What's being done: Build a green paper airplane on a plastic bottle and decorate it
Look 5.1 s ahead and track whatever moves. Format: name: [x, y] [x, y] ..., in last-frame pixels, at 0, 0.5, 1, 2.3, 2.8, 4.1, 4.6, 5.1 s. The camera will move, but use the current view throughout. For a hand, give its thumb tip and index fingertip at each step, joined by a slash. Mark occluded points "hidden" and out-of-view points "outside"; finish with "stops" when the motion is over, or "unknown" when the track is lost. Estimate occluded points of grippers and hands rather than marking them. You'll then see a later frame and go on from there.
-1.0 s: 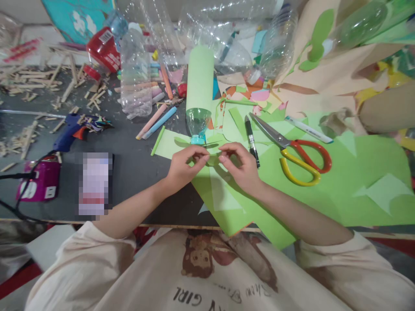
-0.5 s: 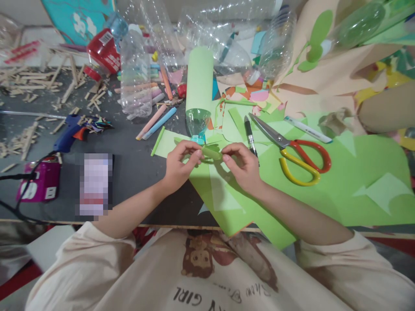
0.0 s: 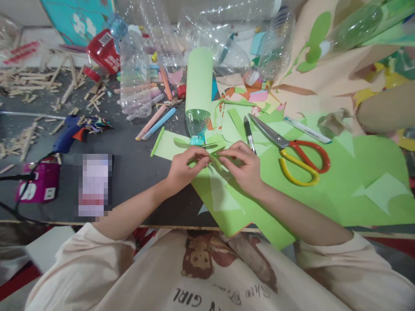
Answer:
green paper airplane tail piece: [213, 158] [213, 161] [217, 156] [210, 158] [209, 159] [213, 157] [218, 157] [225, 157]
plastic bottle wrapped in green paper, with propeller: [198, 92] [198, 92] [198, 92] [198, 92] [198, 92] [198, 92] [199, 94] [200, 100]
left hand: [208, 158]/[208, 159] [208, 160]/[212, 162] [212, 157]/[208, 158] [208, 156]/[205, 145] [207, 155]/[204, 146] [213, 159]/[209, 161] [196, 148]/[194, 136] [197, 151]/[199, 149]
right hand: [219, 156]/[214, 157] [214, 162]/[211, 165] [216, 159]/[214, 159] [216, 159]/[213, 165] [215, 160]/[213, 166] [217, 159]/[216, 162] [218, 156]/[223, 159] [227, 152]/[228, 157]

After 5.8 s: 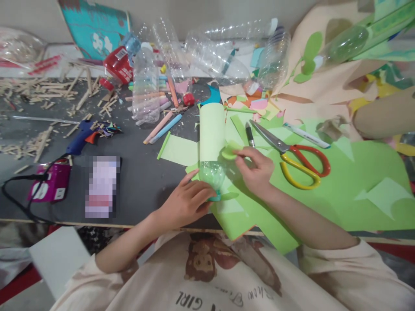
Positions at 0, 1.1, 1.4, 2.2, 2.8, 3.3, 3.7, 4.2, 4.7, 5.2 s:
green paper airplane tail piece: [230, 153] [210, 168] [207, 168] [203, 168] stops
blue hot glue gun: [87, 131] [77, 125] [88, 106] [139, 104] [175, 86] [177, 86] [172, 86] [164, 87] [162, 85] [175, 86]
left hand: [208, 198]/[213, 199] [90, 125]/[77, 134] [119, 130]/[92, 115] [158, 125]/[131, 102] [177, 109]/[151, 73] [174, 112]/[154, 75] [168, 111]/[147, 74] [162, 113]/[140, 79] [163, 114]/[142, 84] [173, 110]/[154, 79]
right hand: [233, 157]/[228, 160] [214, 178]/[207, 180] [213, 178]/[206, 177] [212, 179]/[203, 176] stops

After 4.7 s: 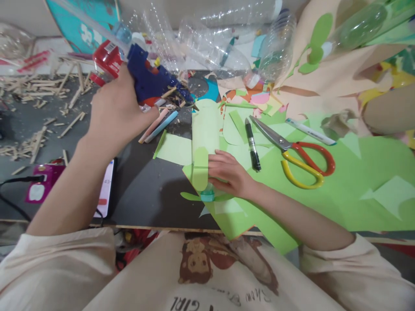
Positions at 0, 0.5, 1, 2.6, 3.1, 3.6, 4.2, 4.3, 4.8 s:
green paper airplane tail piece: [200, 168] [199, 168] [200, 168] [201, 168] [200, 167] [201, 168] [227, 147] [227, 142] [222, 152]
plastic bottle wrapped in green paper, with propeller: [206, 143] [205, 144] [205, 143] [206, 143] [206, 143] [205, 143] [204, 147] [203, 148] [206, 166]
blue hot glue gun: [153, 81] [167, 81] [168, 81] [69, 124] [75, 130] [83, 136] stops
clear ribbed plastic bottle with white cap: [135, 64] [135, 64] [135, 64] [135, 64] [135, 64] [124, 68] [116, 70] stops
left hand: [157, 112]/[132, 80] [167, 107]/[145, 74] [157, 109]/[144, 73] [79, 140]/[69, 130] unknown
right hand: [207, 179]/[198, 178] [207, 179]/[199, 178] [207, 180]/[201, 179] [208, 179]/[202, 179] [208, 179]/[202, 180] [209, 178]/[200, 179] [234, 159]/[219, 157] [233, 153]/[221, 149] [228, 153]/[221, 155]

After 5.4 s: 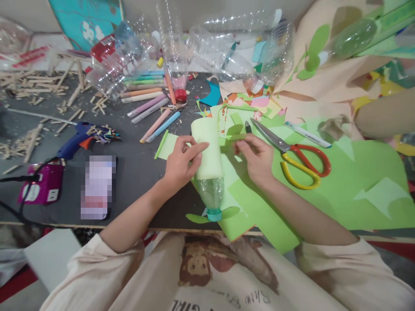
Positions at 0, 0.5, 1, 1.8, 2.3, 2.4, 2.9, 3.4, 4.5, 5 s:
green paper airplane tail piece: [230, 141] [219, 103] [209, 120] [222, 114] [220, 108] [215, 116] [212, 122] [213, 123] [213, 125] [217, 123]
plastic bottle wrapped in green paper, with propeller: [209, 167] [208, 166] [209, 169] [206, 161] [213, 165] [216, 166] stops
left hand: [197, 152]/[205, 147] [198, 153]/[206, 146] [196, 152]/[206, 146] [205, 163]/[203, 142] [211, 173]/[212, 146] [211, 173]/[213, 146] [212, 173]/[214, 146] [211, 172]/[212, 146] stops
right hand: [236, 140]/[234, 143] [225, 99]/[221, 102] [208, 112]/[210, 120] [225, 110]/[222, 113] [225, 105]/[220, 110] [219, 111]/[214, 117] [213, 117]/[213, 123] [214, 117]/[214, 125] [213, 118]/[214, 125] [238, 115]/[234, 105]

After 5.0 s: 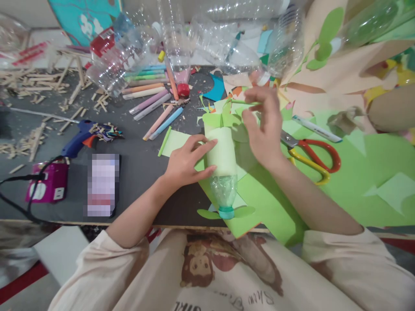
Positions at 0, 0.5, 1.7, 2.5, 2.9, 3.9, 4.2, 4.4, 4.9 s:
left hand: [215, 167]/[214, 143] [219, 155]/[214, 125] [221, 156]/[218, 123] [220, 156]/[219, 124] [220, 155]/[220, 123] [221, 156]/[222, 120] [221, 155]/[219, 127] [223, 155]/[216, 128] [220, 153]/[217, 131]
right hand: [244, 109]/[239, 98] [222, 143]/[225, 113] [222, 144]/[222, 117] [222, 145]/[219, 120] [222, 145]/[221, 118] [221, 143]/[220, 123] stops

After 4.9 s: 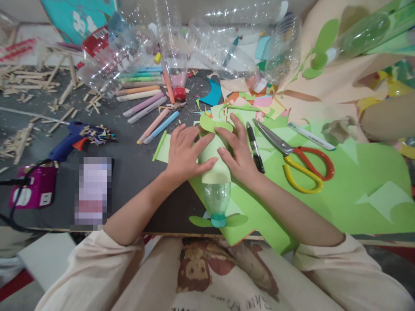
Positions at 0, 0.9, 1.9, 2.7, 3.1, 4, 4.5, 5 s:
left hand: [217, 160]/[214, 136] [217, 162]/[214, 139] [216, 159]/[213, 126] [216, 158]/[215, 125] [218, 158]/[217, 125] [216, 157]/[214, 147] [218, 157]/[214, 146] [217, 158]/[218, 145]
right hand: [218, 151]/[214, 129] [218, 154]/[217, 132] [219, 151]/[214, 127] [219, 149]/[213, 126] [219, 150]/[214, 130] [220, 149]/[214, 128] [219, 150]/[215, 129] [218, 151]/[232, 124]

